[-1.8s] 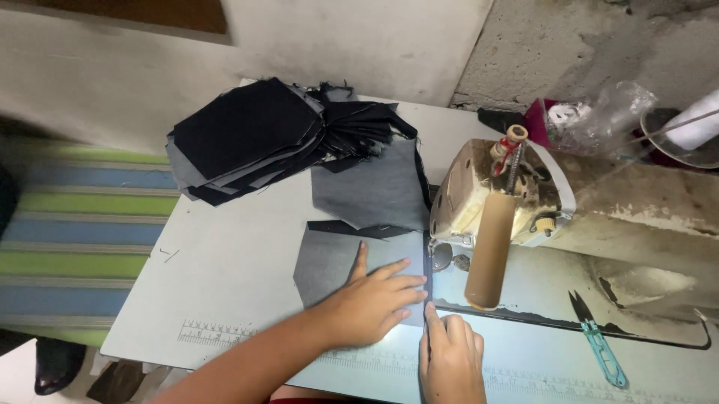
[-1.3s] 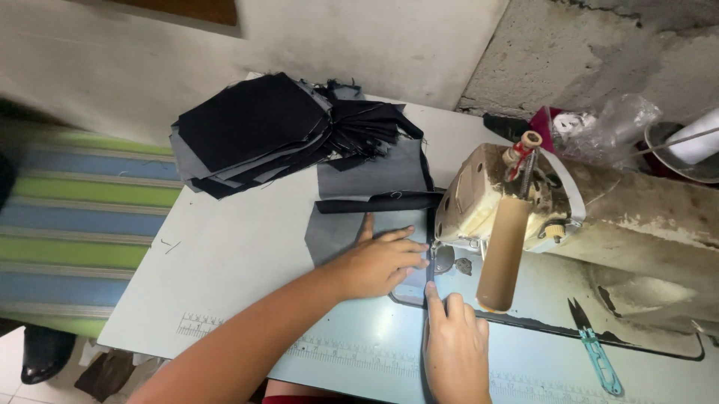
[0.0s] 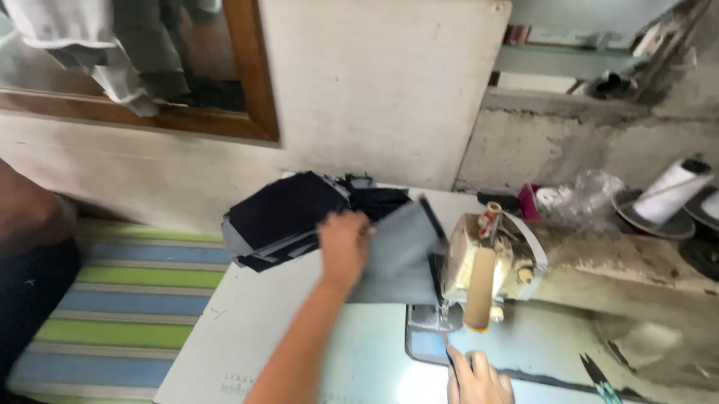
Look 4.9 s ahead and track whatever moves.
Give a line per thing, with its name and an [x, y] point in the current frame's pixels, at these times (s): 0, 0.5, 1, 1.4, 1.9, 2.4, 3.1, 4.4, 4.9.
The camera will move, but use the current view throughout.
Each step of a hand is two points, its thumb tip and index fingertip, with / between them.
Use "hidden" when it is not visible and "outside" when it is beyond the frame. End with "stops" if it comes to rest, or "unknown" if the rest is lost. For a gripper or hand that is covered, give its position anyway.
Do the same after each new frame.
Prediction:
dark denim pocket piece with grey reverse: [395, 239] outside outside hidden hidden hidden outside [382, 377] [379, 355]
dark denim pocket piece with grey reverse: [388, 286] [384, 341] [381, 338] [376, 385] [380, 371] [382, 351] [384, 306] [389, 268] [392, 266]
left hand: [371, 233]/[365, 232] [403, 337]/[418, 333] [426, 329]/[431, 327] [445, 386]/[446, 345] [442, 355]/[449, 327] [429, 391]/[443, 372] [428, 351]/[435, 333] [438, 359]/[445, 327] [443, 351]/[452, 327]
right hand: [454, 376]/[449, 346] [437, 387]/[427, 374] [418, 393]/[422, 377] outside outside outside [440, 401]/[442, 372] [437, 397]/[445, 368] [446, 377]/[455, 355]

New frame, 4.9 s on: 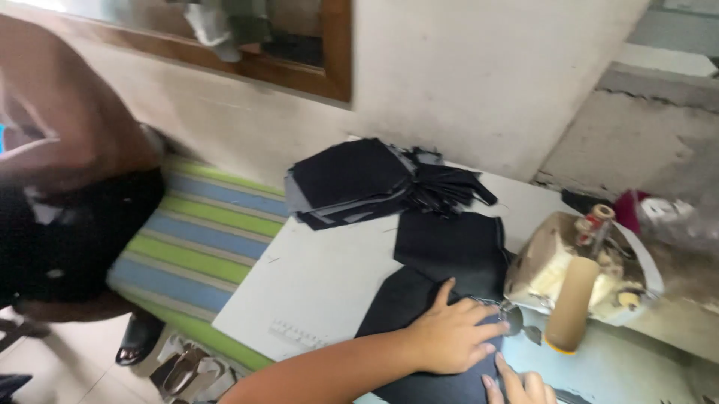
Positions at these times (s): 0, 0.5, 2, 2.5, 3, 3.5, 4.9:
dark denim pocket piece with grey reverse: [421, 337] [424, 331] [437, 309] [444, 284] [448, 267] [409, 326] [362, 396]
dark denim pocket piece with grey reverse: [449, 249] [451, 247] [451, 236] [454, 228] [457, 225] [388, 262] [388, 295]
turquoise thread snips: outside outside outside outside outside outside [488, 403]
left hand: [493, 350]/[507, 328] [490, 361]/[503, 339] [462, 362]/[485, 368] [471, 323]/[491, 332] [480, 300]/[497, 295] [467, 313]/[451, 270] outside/[451, 342]

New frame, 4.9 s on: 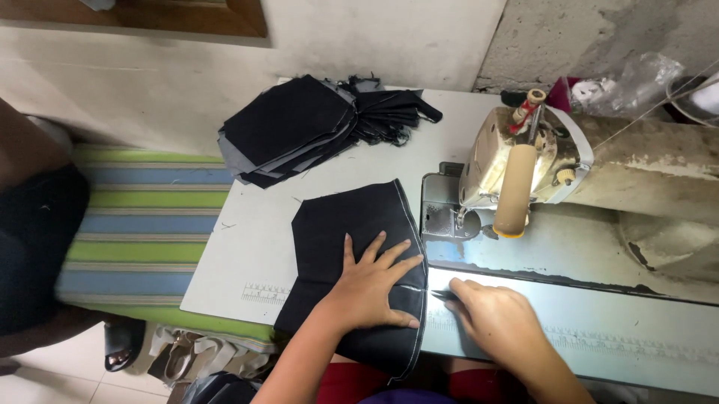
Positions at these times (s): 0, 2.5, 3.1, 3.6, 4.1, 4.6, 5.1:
dark denim pocket piece with grey reverse: [348, 325] [382, 276] [449, 318] [457, 287] stops
dark denim pocket piece with grey reverse: [354, 230] [303, 185] stops
turquoise thread snips: [461, 299] [588, 297] stops
left hand: [419, 328]/[421, 256] [422, 299]/[430, 301] [409, 381]/[416, 356] [416, 283]/[417, 252] [417, 278]/[420, 264] [415, 276]/[419, 259] [442, 286]/[452, 257]
right hand: [447, 303]/[466, 302] [431, 338]/[442, 298] [490, 372]/[481, 329] [509, 311]/[511, 285] [513, 312]/[504, 281] stops

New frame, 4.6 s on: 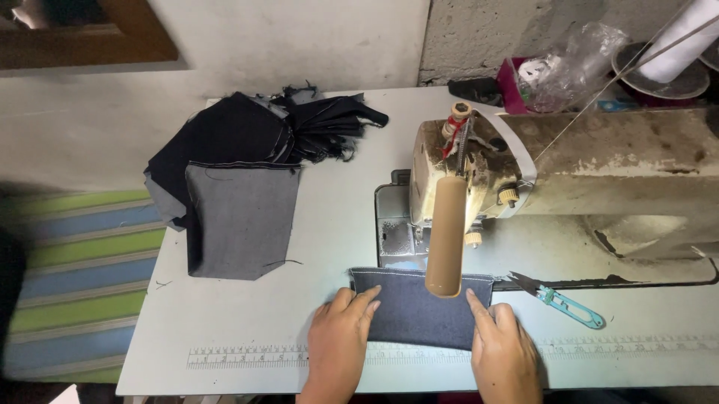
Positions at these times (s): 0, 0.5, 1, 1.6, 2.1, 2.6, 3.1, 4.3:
dark denim pocket piece with grey reverse: [419, 309] [419, 310] [413, 312] [409, 307] [371, 393] [427, 335] [428, 314] [418, 248]
turquoise thread snips: [558, 301] [558, 301] [558, 301] [615, 297] [597, 290] stops
left hand: [374, 306]/[377, 286] [403, 315]/[410, 281] [379, 324]/[375, 283] [355, 294]/[348, 273] [333, 355]/[344, 346] [405, 339]/[409, 304] [416, 298]/[424, 260] [404, 292]/[417, 271]
right hand: [483, 325]/[470, 290] [481, 326]/[469, 290] [455, 330]/[457, 280] [545, 304]/[558, 267] [393, 352]/[391, 335] [425, 402]/[423, 376] [420, 365]/[422, 345] [458, 334]/[424, 298]

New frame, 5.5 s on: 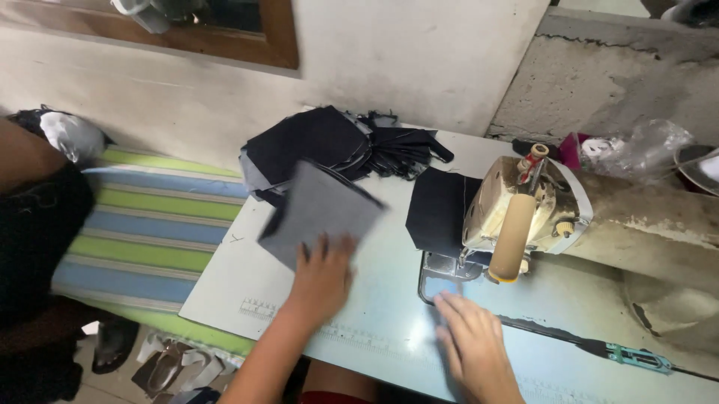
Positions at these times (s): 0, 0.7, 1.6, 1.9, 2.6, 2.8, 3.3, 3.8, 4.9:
dark denim pocket piece with grey reverse: [320, 219] [425, 361] [419, 333] [421, 332] [427, 334] [433, 332] [435, 330] [437, 320] [451, 331]
left hand: [350, 276]/[353, 244] [355, 383]/[373, 375] [379, 343]/[393, 322] [376, 342]/[391, 320] [371, 340]/[391, 310] [417, 334]/[422, 305] [394, 334]/[394, 295] [392, 326]/[387, 289] [422, 315]/[447, 311]
right hand: [439, 337]/[435, 304] outside [480, 335]/[466, 317] [485, 341]/[467, 312] [483, 346]/[469, 309] [483, 342]/[471, 306] [475, 350]/[475, 328] [543, 348]/[558, 311] [472, 363]/[518, 300]

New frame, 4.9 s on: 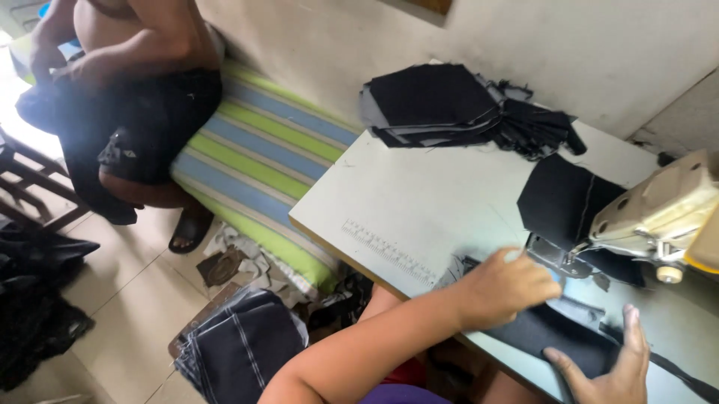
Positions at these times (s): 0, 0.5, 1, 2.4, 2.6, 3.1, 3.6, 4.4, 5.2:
dark denim pocket piece with grey reverse: [567, 208] [567, 208] [567, 208] [567, 208] [567, 208] [567, 208] [585, 170] [484, 326] [496, 351]
dark denim pocket piece with grey reverse: [539, 320] [544, 323] [544, 327] [562, 262] [564, 255] [567, 236] [562, 223] [554, 304] [557, 315]
left hand: [519, 292]/[550, 297] [494, 312]/[531, 292] [547, 301]/[565, 280] [545, 287]/[560, 279] [541, 281]/[559, 277] [543, 268]/[559, 259] [562, 241]/[570, 235] [540, 298]/[554, 284] [544, 294]/[567, 275]
right hand: [552, 357]/[632, 314] [588, 347]/[589, 327] [528, 386]/[520, 359] [563, 348]/[549, 307] [573, 345]/[554, 297] [571, 355]/[561, 297] [598, 368]/[602, 324] [540, 364]/[553, 361] [514, 366]/[530, 349]

